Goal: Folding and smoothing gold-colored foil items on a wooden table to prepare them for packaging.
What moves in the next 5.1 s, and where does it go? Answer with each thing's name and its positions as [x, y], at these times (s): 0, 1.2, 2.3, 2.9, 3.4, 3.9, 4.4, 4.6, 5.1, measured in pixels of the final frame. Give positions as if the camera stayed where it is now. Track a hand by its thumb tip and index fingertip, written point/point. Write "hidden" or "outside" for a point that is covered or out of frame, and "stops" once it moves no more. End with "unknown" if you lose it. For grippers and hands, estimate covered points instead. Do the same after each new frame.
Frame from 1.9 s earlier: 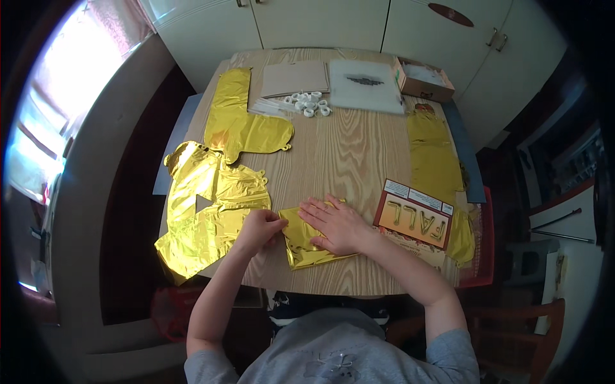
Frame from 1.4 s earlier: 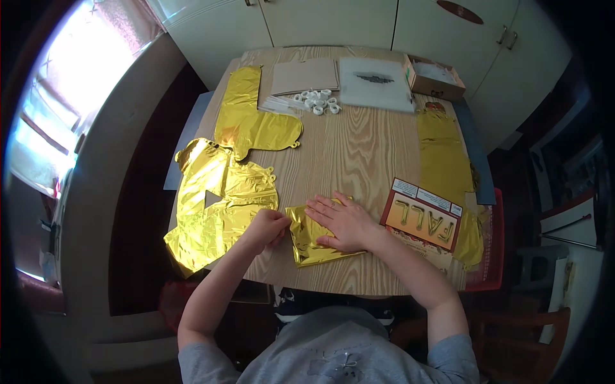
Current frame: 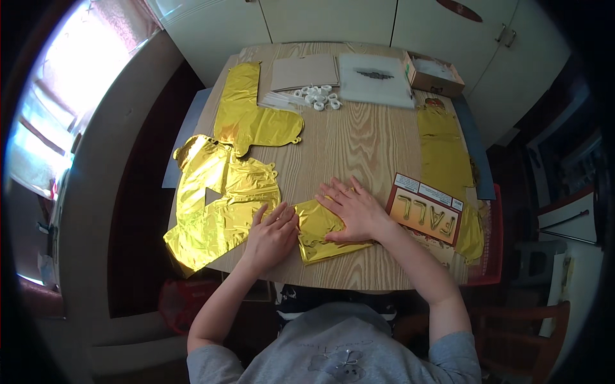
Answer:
folded gold foil balloon: [329, 230] [318, 255] [287, 253] [331, 241] [338, 240] [328, 242] [319, 244] [322, 234] [322, 234]
cardboard backing card with FALL print: [424, 215] [424, 215] [408, 260] [351, 238] [352, 237] [340, 239] [328, 237] [328, 229] [327, 229]
left hand: [295, 229]/[296, 216] [327, 281]/[322, 245] [267, 264]/[281, 258] [309, 246]/[324, 246] [317, 258]/[313, 244] [304, 251]/[310, 239] [293, 255]/[295, 241] [295, 241]/[301, 232] [295, 240]/[300, 234]
right hand: [327, 237]/[320, 194] [327, 269]/[339, 212] [411, 291]/[407, 283] [372, 227]/[368, 214] [369, 236]/[373, 211] [358, 226]/[359, 198] [346, 139]/[355, 130] [313, 152]/[319, 145] [314, 154]/[319, 152]

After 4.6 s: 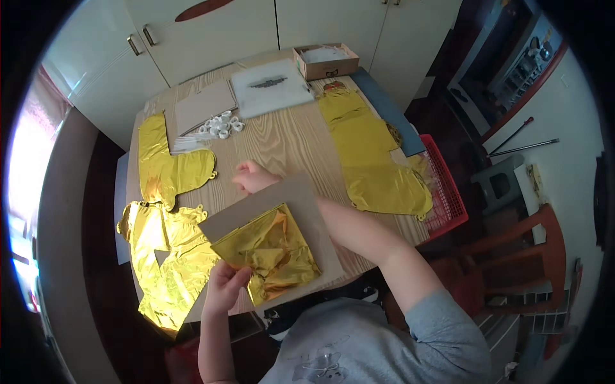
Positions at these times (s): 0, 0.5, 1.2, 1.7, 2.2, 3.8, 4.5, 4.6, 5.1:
folded gold foil balloon: [267, 252] [267, 252] [251, 263] [242, 268] [263, 302] [275, 284] stops
cardboard backing card with FALL print: [270, 246] [268, 246] [253, 251] [245, 257] [264, 294] [278, 278] stops
clear plastic bag with warning text: hidden hidden [269, 88] [272, 88] [288, 191] [298, 217] [299, 220] stops
left hand: [246, 268]/[247, 258] [245, 268]/[247, 260] [234, 283]/[234, 266] [227, 290]/[227, 274] [250, 323]/[249, 307] [267, 304]/[266, 294] [266, 306]/[264, 296] [269, 305]/[268, 295] [270, 305]/[271, 296]
right hand: [234, 179]/[238, 170] [235, 181]/[240, 177] [277, 112]/[272, 98] [279, 98]/[283, 99] [286, 231]/[284, 215] [289, 239]/[286, 235] [295, 245]/[294, 241] [295, 246]/[294, 241] [313, 247]/[314, 242]

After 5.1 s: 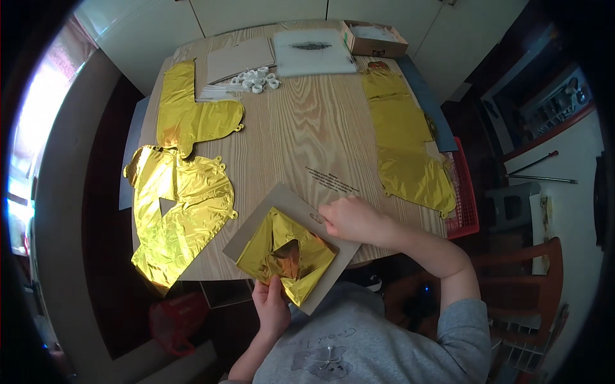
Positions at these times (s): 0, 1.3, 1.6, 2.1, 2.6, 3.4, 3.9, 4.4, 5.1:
folded gold foil balloon: [286, 255] [280, 254] [282, 255] [281, 253] [284, 251] [289, 245] [288, 241] [299, 239] [300, 242]
cardboard backing card with FALL print: [290, 248] [283, 246] [285, 246] [284, 245] [285, 245] [283, 239] [283, 236] [295, 238] [298, 244]
clear plastic bag with warning text: [326, 192] [320, 190] [323, 190] [321, 187] [317, 186] [316, 184] [319, 182] [323, 187] [316, 186]
left hand: [274, 276]/[276, 266] [266, 273]/[269, 264] [267, 274]/[269, 264] [268, 272]/[270, 263] [279, 280]/[276, 266] [299, 291]/[305, 282] [300, 288]/[304, 281] [320, 286]/[329, 281] [305, 287]/[311, 286]
right hand: [330, 222]/[332, 217] [347, 235]/[344, 226] [353, 236]/[348, 229] [350, 238]/[345, 228] [349, 235]/[348, 231] [348, 239]/[350, 237] [346, 238]/[348, 237] [342, 229]/[343, 226] [324, 217]/[324, 214]

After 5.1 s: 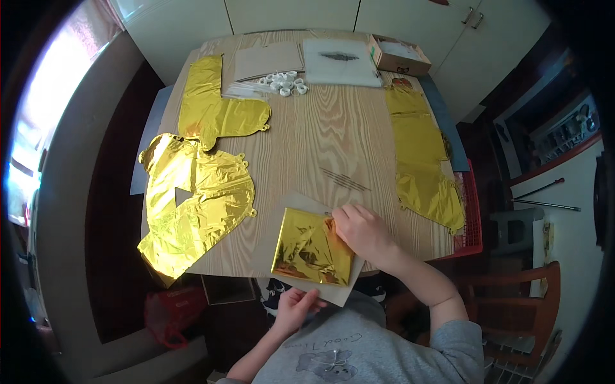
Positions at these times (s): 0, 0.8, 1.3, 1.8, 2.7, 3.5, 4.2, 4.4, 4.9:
folded gold foil balloon: [313, 247] [312, 245] [311, 242] [310, 256] [309, 263] [306, 256] [322, 248] [323, 246] [324, 242]
cardboard backing card with FALL print: [311, 248] [311, 248] [308, 245] [311, 255] [311, 262] [308, 253] [322, 243] [323, 240] [324, 237]
clear plastic bag with warning text: [338, 193] [317, 206] [307, 210] [309, 223] [306, 234] [303, 242] [321, 238] [322, 235] [323, 233]
left hand: [314, 291]/[320, 290] [315, 284]/[324, 287] [304, 282]/[312, 279] [305, 295]/[306, 286] [309, 298]/[313, 299] [311, 289]/[311, 287] [315, 281]/[318, 281] [314, 282]/[321, 287] [313, 280]/[323, 285]
right hand: [341, 223]/[341, 221] [313, 248]/[312, 242] [309, 263]/[308, 259] [314, 269]/[313, 264] [312, 281]/[310, 277] [314, 287]/[310, 277] [325, 292]/[310, 275] [323, 287]/[312, 271] [326, 284]/[319, 271]

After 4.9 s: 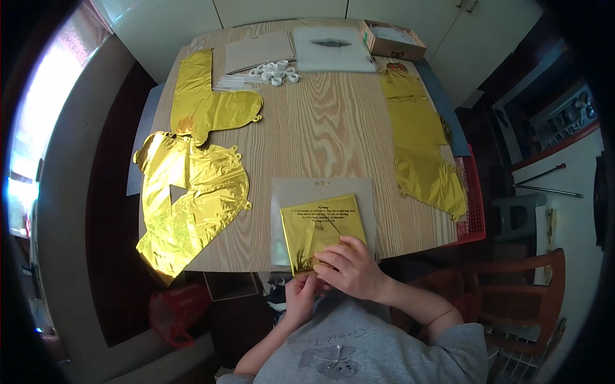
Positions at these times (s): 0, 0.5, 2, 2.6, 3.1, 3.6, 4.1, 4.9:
folded gold foil balloon: [323, 233] [323, 229] [320, 206] [331, 163] [334, 156] [323, 153] [324, 161] [323, 166]
cardboard backing card with FALL print: [322, 228] [323, 223] [322, 201] [331, 168] [334, 159] [326, 159] [328, 163] [329, 164]
clear plastic bag with warning text: [321, 224] [322, 221] [321, 200] [331, 166] [333, 158] [325, 157] [327, 162] [327, 164]
left hand: [313, 273]/[324, 277] [313, 287]/[324, 283] [298, 235]/[315, 247] [270, 100]/[271, 97] [268, 80]/[269, 78] [306, 198]/[317, 185] [335, 230]/[321, 197] [349, 226]/[331, 195]
right hand: [326, 276]/[318, 263] [345, 266]/[340, 256] [342, 244]/[339, 237] [362, 186]/[360, 181] [368, 174]/[368, 171] [353, 172]/[349, 167] [346, 185]/[349, 183] [344, 197]/[344, 192]

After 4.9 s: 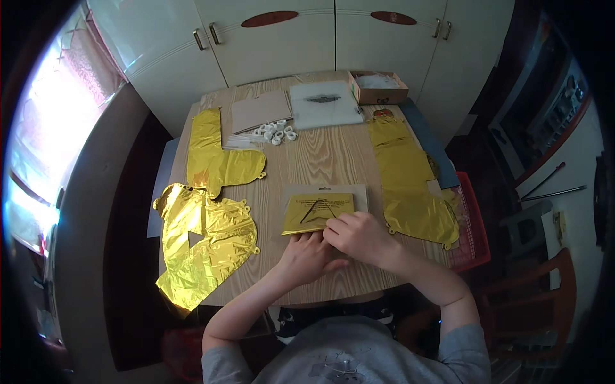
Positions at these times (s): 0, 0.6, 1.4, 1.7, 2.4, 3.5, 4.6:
folded gold foil balloon: [319, 213] [325, 227] [325, 227] [325, 227] [325, 227] [327, 229] [330, 236]
cardboard backing card with FALL print: [325, 211] [329, 223] [329, 223] [329, 223] [329, 223] [331, 225] [333, 230]
clear plastic bag with warning text: [323, 211] [327, 223] [327, 223] [327, 223] [327, 223] [329, 225] [331, 230]
left hand: [344, 263]/[328, 238] [277, 254]/[275, 240] [252, 148]/[251, 149] [234, 154]/[233, 153] [280, 279]/[277, 277] [300, 277]/[297, 266] [306, 279]/[302, 270]
right hand: [337, 238]/[336, 234] [331, 271]/[324, 255] [328, 281]/[323, 258] [327, 281]/[322, 259] [314, 259]/[304, 243] [316, 258]/[313, 253] [324, 271]/[322, 267]

